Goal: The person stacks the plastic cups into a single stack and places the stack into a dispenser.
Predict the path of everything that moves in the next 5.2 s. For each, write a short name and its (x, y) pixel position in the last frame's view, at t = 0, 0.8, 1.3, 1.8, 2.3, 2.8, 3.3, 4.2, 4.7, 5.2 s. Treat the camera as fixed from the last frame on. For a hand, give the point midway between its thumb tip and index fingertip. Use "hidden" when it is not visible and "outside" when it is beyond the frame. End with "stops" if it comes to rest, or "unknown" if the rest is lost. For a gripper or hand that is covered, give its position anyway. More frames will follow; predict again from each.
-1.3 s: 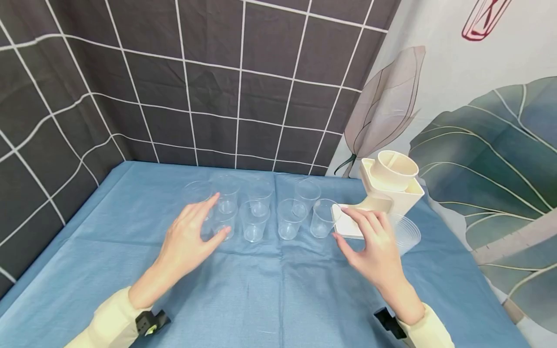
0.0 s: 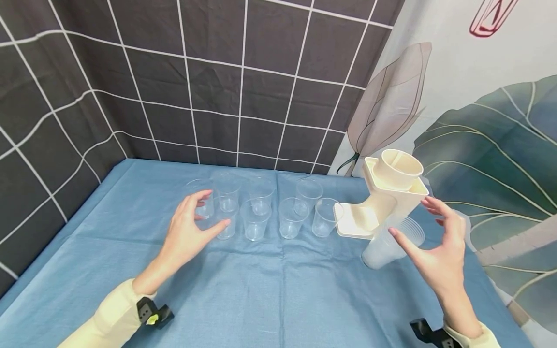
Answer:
clear plastic cup: (224, 220) (224, 220) (224, 220) (224, 220) (224, 220) (225, 220) (223, 221) (223, 224) (229, 227) (234, 230)
left hand: (221, 208) (220, 210) (219, 210) (221, 212) (223, 213) (224, 215) (223, 214) (226, 217) (232, 218) (237, 219)
right hand: (415, 214) (426, 225) (415, 232) (407, 236) (402, 240) stops

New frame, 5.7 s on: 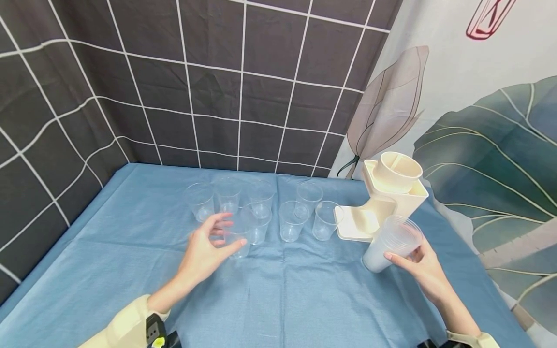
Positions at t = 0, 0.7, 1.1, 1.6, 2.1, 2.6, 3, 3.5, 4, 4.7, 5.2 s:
clear plastic cup: (237, 237) (251, 241) (262, 241) (277, 240) (284, 241) (291, 242) (297, 244) (309, 243) (320, 246) (333, 245) (341, 243)
left hand: (241, 228) (256, 232) (268, 231) (283, 230) (292, 233) (299, 234) (305, 236) (315, 238) (326, 241) (338, 241) (347, 239)

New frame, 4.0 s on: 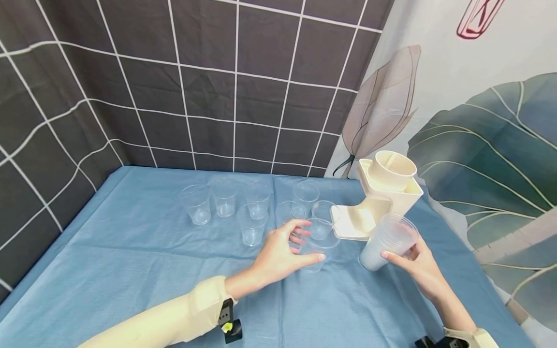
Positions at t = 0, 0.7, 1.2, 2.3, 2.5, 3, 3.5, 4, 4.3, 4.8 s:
clear plastic cup: (317, 246) (329, 245) (338, 243) (348, 233) (350, 231) (353, 228) (359, 223) (362, 217) (364, 215) (371, 211)
left hand: (322, 241) (334, 241) (343, 239) (349, 225) (351, 226) (354, 223) (361, 217) (364, 210) (365, 207) (370, 204)

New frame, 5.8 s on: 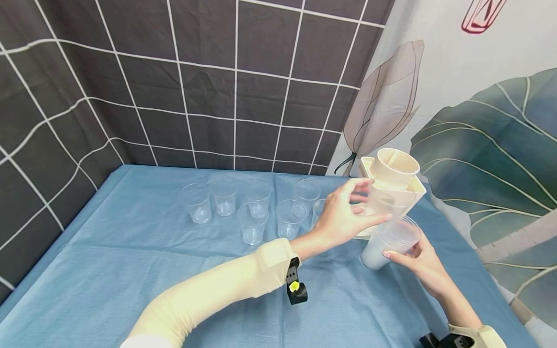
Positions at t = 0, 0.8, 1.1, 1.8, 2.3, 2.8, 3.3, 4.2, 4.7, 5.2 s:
clear plastic cup: (389, 205) (404, 203) (410, 205) (416, 210) (413, 213) (411, 215) (407, 220) (403, 228) (402, 231) (401, 232)
left hand: (386, 198) (401, 196) (407, 198) (413, 203) (411, 202) (411, 204) (407, 207) (403, 217) stops

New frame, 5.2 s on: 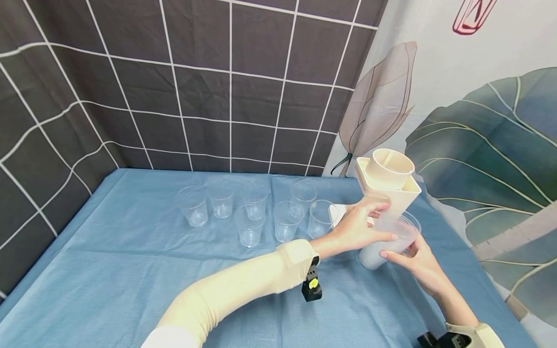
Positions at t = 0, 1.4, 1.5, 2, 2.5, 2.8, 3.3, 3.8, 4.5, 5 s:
left hand: (398, 220) (396, 224) (396, 224) (396, 224) (385, 224) (377, 226) (362, 228) (345, 221) (323, 210) (308, 205)

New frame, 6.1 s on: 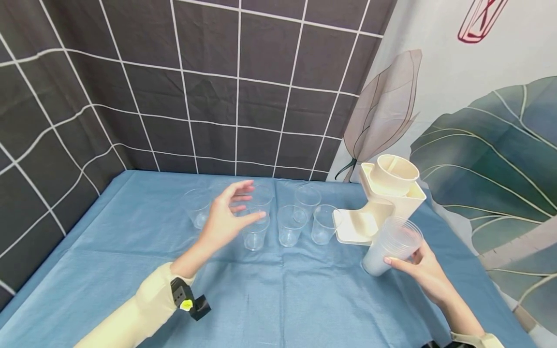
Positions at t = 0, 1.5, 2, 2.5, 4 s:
left hand: (262, 198) (204, 198) (188, 196) (185, 196) (195, 203)

